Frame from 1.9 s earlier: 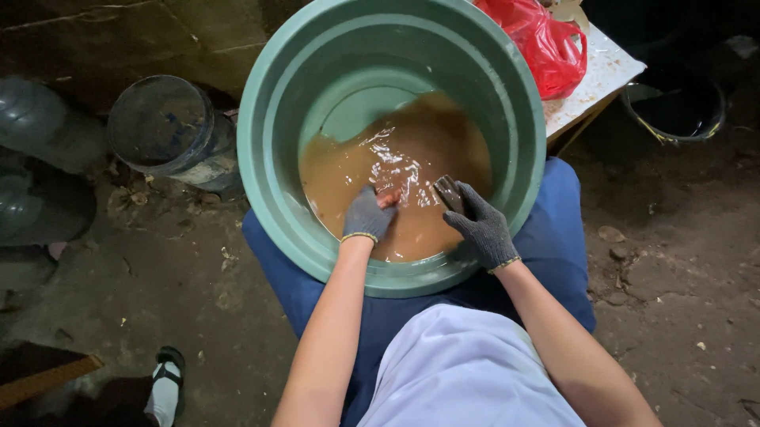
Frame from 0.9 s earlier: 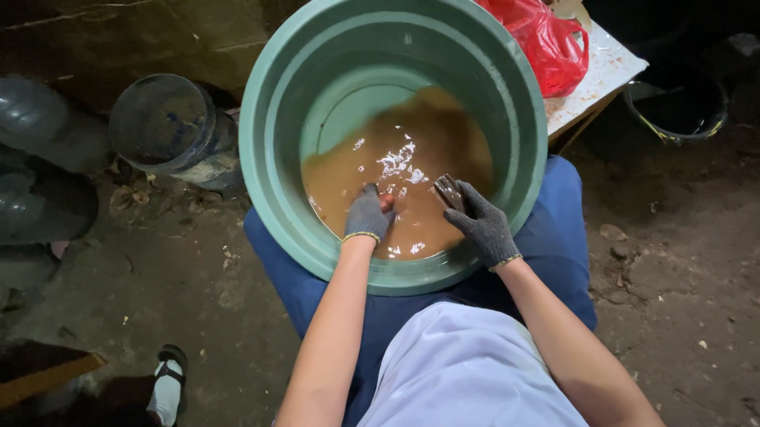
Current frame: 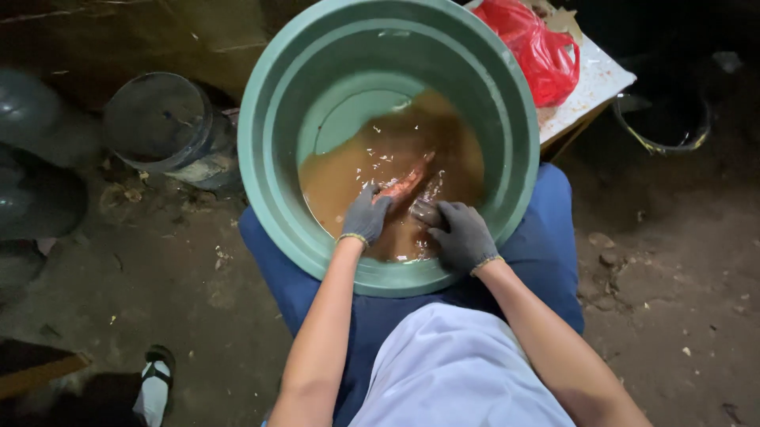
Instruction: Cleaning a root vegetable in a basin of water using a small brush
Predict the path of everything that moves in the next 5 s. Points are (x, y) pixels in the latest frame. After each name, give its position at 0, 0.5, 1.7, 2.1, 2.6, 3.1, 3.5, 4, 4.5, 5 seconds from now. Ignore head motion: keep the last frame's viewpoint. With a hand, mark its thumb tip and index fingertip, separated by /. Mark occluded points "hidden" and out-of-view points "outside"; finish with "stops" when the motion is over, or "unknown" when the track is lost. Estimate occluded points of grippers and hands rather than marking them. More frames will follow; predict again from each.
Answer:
reddish-brown cassava root: (401, 187) (416, 182) (422, 211) (422, 210) (416, 205) (420, 204) (424, 204) (430, 205) (429, 208) (418, 207)
small scrubbing brush: (426, 213) (445, 193) (428, 211) (433, 207) (435, 209) (440, 205) (474, 181) (487, 142) (482, 148) (457, 155)
left hand: (389, 196)/(381, 189) (422, 245)/(409, 230) (417, 256)/(405, 222) (414, 261)/(402, 223) (410, 255)/(391, 217) (407, 257)/(396, 218) (412, 257)/(397, 219) (411, 260)/(404, 218) (405, 261)/(403, 222) (403, 260)/(396, 224)
right hand: (429, 231)/(436, 206) (439, 211)/(450, 191) (430, 232)/(434, 200) (432, 226)/(440, 199) (428, 229)/(438, 194) (435, 219)/(441, 197) (466, 167)/(467, 163) (462, 145)/(464, 140) (457, 164)/(459, 158) (443, 143)/(445, 142)

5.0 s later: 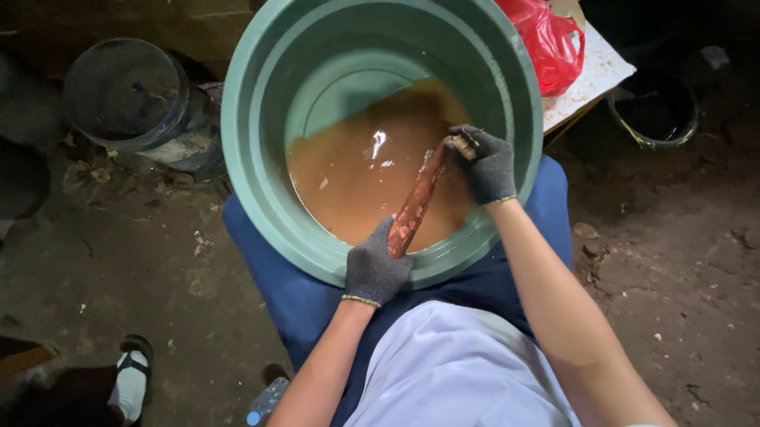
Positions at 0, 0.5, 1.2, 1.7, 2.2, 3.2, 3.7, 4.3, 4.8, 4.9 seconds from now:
reddish-brown cassava root: (419, 199) (406, 189) (413, 196) (409, 197) (413, 199) (425, 197) stops
small scrubbing brush: (463, 146) (441, 149) (448, 123) (438, 142) (461, 141) (493, 142) (489, 142) (458, 132) (483, 123) (480, 127)
right hand: (449, 132)/(452, 132) (415, 151)/(425, 147) (430, 134)/(436, 123) (426, 135)/(432, 128) (431, 141)/(437, 142) (465, 127)/(473, 142) (456, 134)/(467, 135) (446, 122)/(450, 133) (447, 114)/(449, 123) (445, 114)/(445, 124)

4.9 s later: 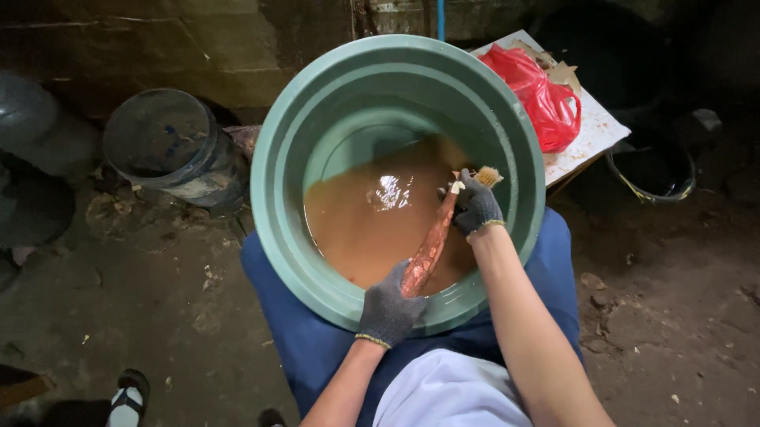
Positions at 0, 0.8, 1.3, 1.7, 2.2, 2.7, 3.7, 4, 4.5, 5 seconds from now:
small scrubbing brush: (486, 178) (475, 189) (500, 182) (517, 165) (466, 207) (443, 222) (430, 224) (436, 220) (435, 214) (428, 213)
thin cassava tip piece: hidden hidden hidden hidden (471, 163) (439, 173) (403, 201) (407, 194) (416, 186) (402, 191)
left hand: (424, 295)/(413, 260) (422, 293)/(404, 258) (424, 292)/(408, 257) (429, 299)/(416, 263) (433, 288)/(412, 252) (419, 258)/(410, 241) (399, 196)/(408, 202) (406, 185)/(407, 195) (422, 187)/(406, 194) (420, 183)/(404, 201)
right hand: (454, 166)/(453, 174) (447, 178)/(442, 184) (463, 177)/(466, 176) (484, 155)/(480, 161) (445, 213)/(444, 211) (414, 240)/(433, 226) (409, 235)/(425, 219) (414, 232)/(433, 218) (418, 217)/(433, 214) (411, 219)/(422, 211)

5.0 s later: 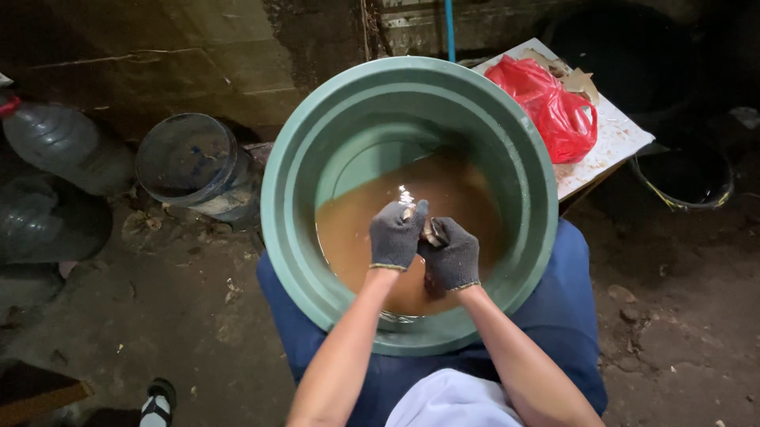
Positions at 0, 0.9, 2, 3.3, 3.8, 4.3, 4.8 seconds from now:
reddish-brown cassava root: (432, 268) (444, 252) (518, 214) (425, 221) (412, 251) (410, 242) (425, 248)
small scrubbing brush: (433, 234) (464, 223) (561, 184) (472, 230) (449, 245) (449, 257) (488, 215)
thin cassava tip piece: (407, 212) (407, 209) (540, 142) hidden hidden hidden hidden
left hand: (424, 204)/(409, 223) (405, 205)/(411, 212) (545, 138)/(533, 145) (431, 263)/(411, 250) (402, 267)/(388, 261) (403, 265)/(390, 265) (421, 282)/(401, 257)
right hand: (417, 240)/(428, 232) (438, 234)/(455, 227) (537, 186)/(547, 187) (447, 226)/(461, 228) (445, 257)/(459, 255) (452, 273)/(460, 246) (477, 227)/(493, 210)

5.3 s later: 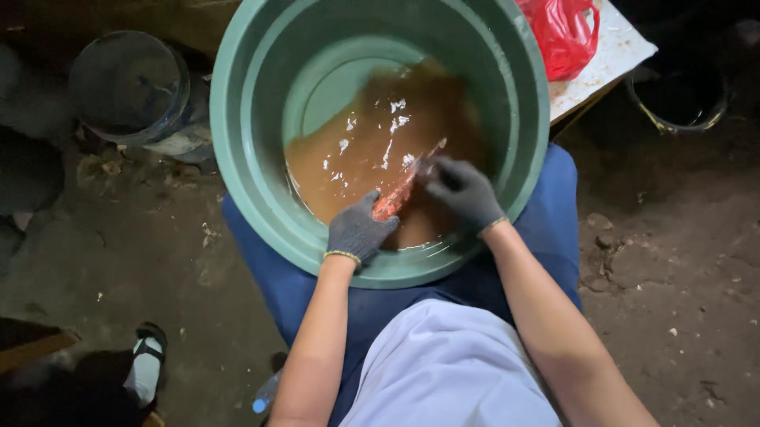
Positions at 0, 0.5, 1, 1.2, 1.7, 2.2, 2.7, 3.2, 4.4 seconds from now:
reddish-brown cassava root: (400, 192) (403, 195) (405, 172) (403, 171) (389, 165) (403, 189) (407, 198) (404, 188) (360, 153)
small scrubbing brush: (429, 170) (428, 164) (448, 156) (450, 161) (411, 188) (420, 172) (415, 180) (402, 190) (422, 171)
left hand: (399, 217)/(378, 191) (398, 214)/(376, 185) (396, 208)/(376, 186) (408, 201)/(395, 191) (392, 200)/(384, 179) (391, 222)/(384, 198) (395, 235)/(390, 200) (387, 209)/(382, 192) (382, 189)/(361, 180)
right hand: (425, 178)/(439, 152) (418, 190)/(429, 163) (436, 171)/(455, 145) (448, 166)/(453, 139) (410, 209)/(413, 166) (416, 189)/(411, 160) (421, 194)/(421, 168) (407, 204)/(402, 178) (425, 191)/(429, 158)

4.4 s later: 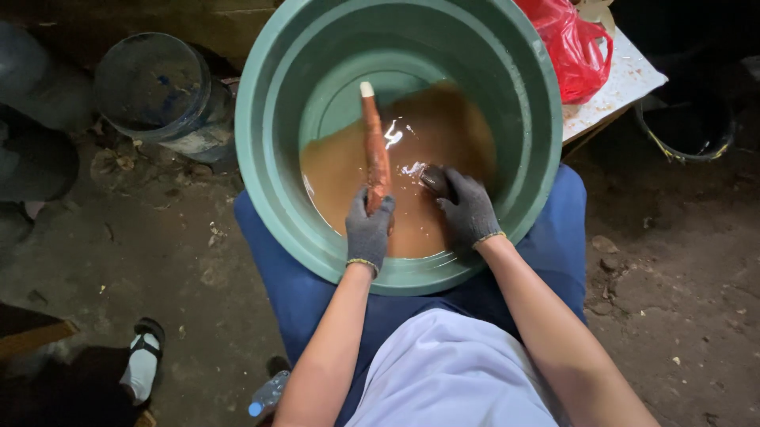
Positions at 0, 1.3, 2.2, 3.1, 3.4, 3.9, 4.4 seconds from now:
reddish-brown cassava root: (376, 160) (412, 190) (416, 195) (419, 198) (413, 196) (421, 185) (414, 189)
small scrubbing brush: (435, 181) (415, 196) (441, 175) (450, 170) (422, 189) (417, 202) (418, 198)
left hand: (395, 196)/(375, 186) (413, 220)/(380, 189) (418, 220)/(386, 190) (420, 221)/(388, 190) (417, 218)/(385, 191) (415, 219)/(384, 188) (410, 222)/(383, 184)
right hand: (436, 201)/(442, 170) (418, 213)/(416, 185) (437, 191)/(445, 165) (446, 180)/(457, 161) (423, 204)/(427, 177) (415, 221)/(419, 188) (414, 220)/(414, 192)

